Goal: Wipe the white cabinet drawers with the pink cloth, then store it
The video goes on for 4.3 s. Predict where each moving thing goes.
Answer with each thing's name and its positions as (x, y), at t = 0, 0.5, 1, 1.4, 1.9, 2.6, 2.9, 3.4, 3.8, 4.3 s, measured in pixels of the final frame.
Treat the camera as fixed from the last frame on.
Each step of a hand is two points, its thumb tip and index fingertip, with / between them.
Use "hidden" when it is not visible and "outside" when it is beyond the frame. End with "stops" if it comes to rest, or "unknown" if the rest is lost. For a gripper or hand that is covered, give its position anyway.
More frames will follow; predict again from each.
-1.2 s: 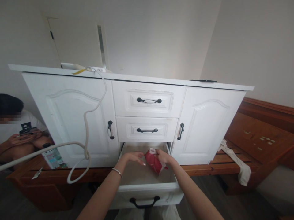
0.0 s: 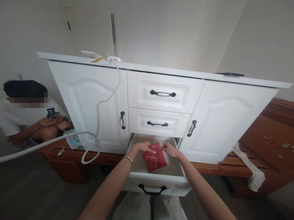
pink patterned cloth: (155, 157) (159, 150) (157, 144) (157, 146) (158, 146) (159, 146) (159, 146) (160, 144) (157, 147) (157, 145)
left hand: (155, 154)/(151, 153) (154, 150)/(152, 148) (154, 136)/(154, 139) (154, 137)/(154, 138) (155, 139)/(156, 140) (155, 138)/(154, 141) (155, 137)/(153, 141) (157, 145)/(156, 145) (154, 145)/(153, 144) (156, 144)/(155, 143)
right hand: (159, 148)/(158, 149) (164, 139)/(163, 141) (166, 138)/(163, 137) (163, 138)/(161, 137) (166, 135)/(163, 136) (168, 134)/(164, 138) (164, 139)/(163, 139) (166, 137)/(165, 136) (161, 146)/(159, 142) (162, 146)/(161, 143)

